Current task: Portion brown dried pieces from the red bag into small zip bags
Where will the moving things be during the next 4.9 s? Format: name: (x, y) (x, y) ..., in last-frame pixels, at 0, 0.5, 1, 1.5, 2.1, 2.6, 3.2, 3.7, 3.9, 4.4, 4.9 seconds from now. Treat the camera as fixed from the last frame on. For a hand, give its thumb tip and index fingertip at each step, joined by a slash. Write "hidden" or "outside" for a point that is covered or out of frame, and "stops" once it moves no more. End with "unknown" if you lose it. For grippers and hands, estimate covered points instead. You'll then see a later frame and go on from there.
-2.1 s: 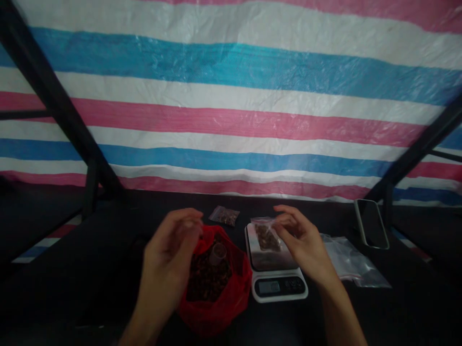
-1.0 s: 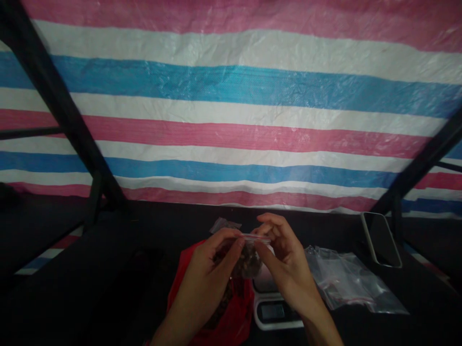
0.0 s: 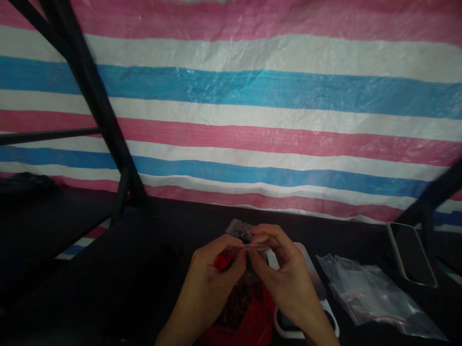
small clear zip bag of brown pieces: (250, 261) (260, 229) (264, 227) stops
small clear zip bag: hidden hidden (336, 270) (324, 258) (251, 255) (249, 266) (210, 257) (200, 304) (194, 328) (186, 305) (189, 296)
left hand: (247, 247)/(251, 254) (205, 225)/(210, 223) (222, 236)/(229, 235) (258, 254)/(256, 247) (249, 246)/(248, 242) (257, 287)/(258, 243) (228, 259)/(227, 245) unknown
right hand: (250, 246)/(250, 233) (265, 218)/(265, 219) (341, 258)/(341, 255) (326, 254)/(321, 235) (266, 258)/(261, 232) (256, 260)/(254, 238) (245, 261)/(240, 248) (247, 278)/(236, 266) (246, 280)/(233, 271) (227, 284)/(218, 271) (223, 281)/(219, 263)

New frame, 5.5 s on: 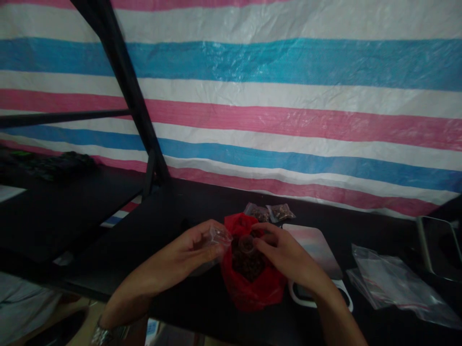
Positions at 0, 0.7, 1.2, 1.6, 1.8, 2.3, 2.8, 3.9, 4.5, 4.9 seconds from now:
small clear zip bag: (212, 246) (240, 237) (213, 260) (223, 254) (222, 249) (216, 237) hidden (229, 233) (220, 228) (225, 235)
small clear plastic cup: (248, 244) (251, 218) (260, 244) (249, 239) (247, 241) (249, 243) (250, 225) (263, 240) (276, 238) (274, 240)
left hand: (231, 242)/(233, 243) (257, 233)/(255, 219) (233, 246)/(229, 249) (242, 230)/(239, 237) (238, 225)/(237, 232) (235, 230)/(230, 228) unknown
right hand: (251, 238)/(247, 230) (261, 230)/(254, 206) (261, 244)/(254, 240) (247, 238)/(243, 234) (242, 245)/(239, 239) (252, 242)/(245, 242) (256, 233)/(248, 219) (262, 238)/(255, 241) (266, 236)/(259, 239) (263, 240)/(256, 239)

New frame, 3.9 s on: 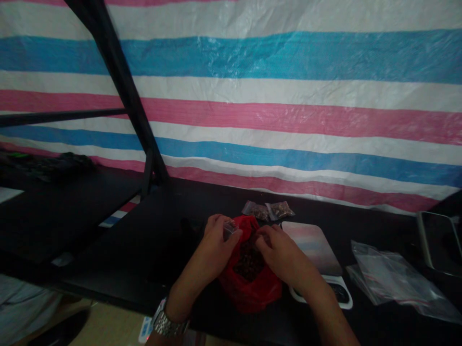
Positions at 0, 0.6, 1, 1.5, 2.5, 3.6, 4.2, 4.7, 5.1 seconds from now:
small clear zip bag: (228, 232) (219, 227) (224, 234) (209, 248) (244, 313) (238, 247) (247, 237) (218, 247) (222, 270)
small clear plastic cup: (262, 238) (275, 236) (273, 238) (282, 231) (256, 244) (264, 231) (252, 220) (261, 239) (248, 247)
red plastic bag of brown dried pieces: (250, 266) (248, 264) (246, 265) (251, 250) (251, 260) stops
left hand: (239, 229)/(235, 226) (233, 223)/(228, 220) (238, 232)/(233, 231) (228, 230)/(224, 229) (250, 336)/(267, 329) (258, 248)/(253, 247) (261, 232)/(256, 222) (241, 244)/(234, 245) (244, 246)/(238, 251)
right hand: (261, 236)/(255, 239) (265, 234)/(258, 237) (262, 238)/(255, 237) (272, 228)/(265, 221) (253, 248)/(252, 242) (266, 218)/(261, 225) (254, 227)/(253, 206) (255, 239)/(254, 235) (241, 246)/(241, 247)

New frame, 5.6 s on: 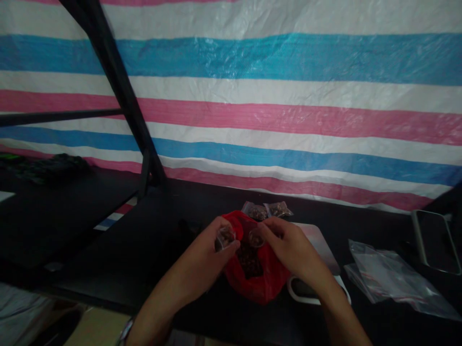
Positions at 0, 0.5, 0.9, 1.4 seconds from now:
small clear zip bag: (224, 240) (230, 232) (238, 232) (246, 237)
small clear plastic cup: (256, 237) (259, 226) (264, 222) (252, 219)
left hand: (242, 238)/(237, 240) (247, 227)/(240, 226) (247, 229)/(241, 221) (260, 230)/(249, 216)
right hand: (257, 224)/(254, 233) (260, 213)/(259, 217) (267, 210)/(265, 215) (251, 227)/(249, 210)

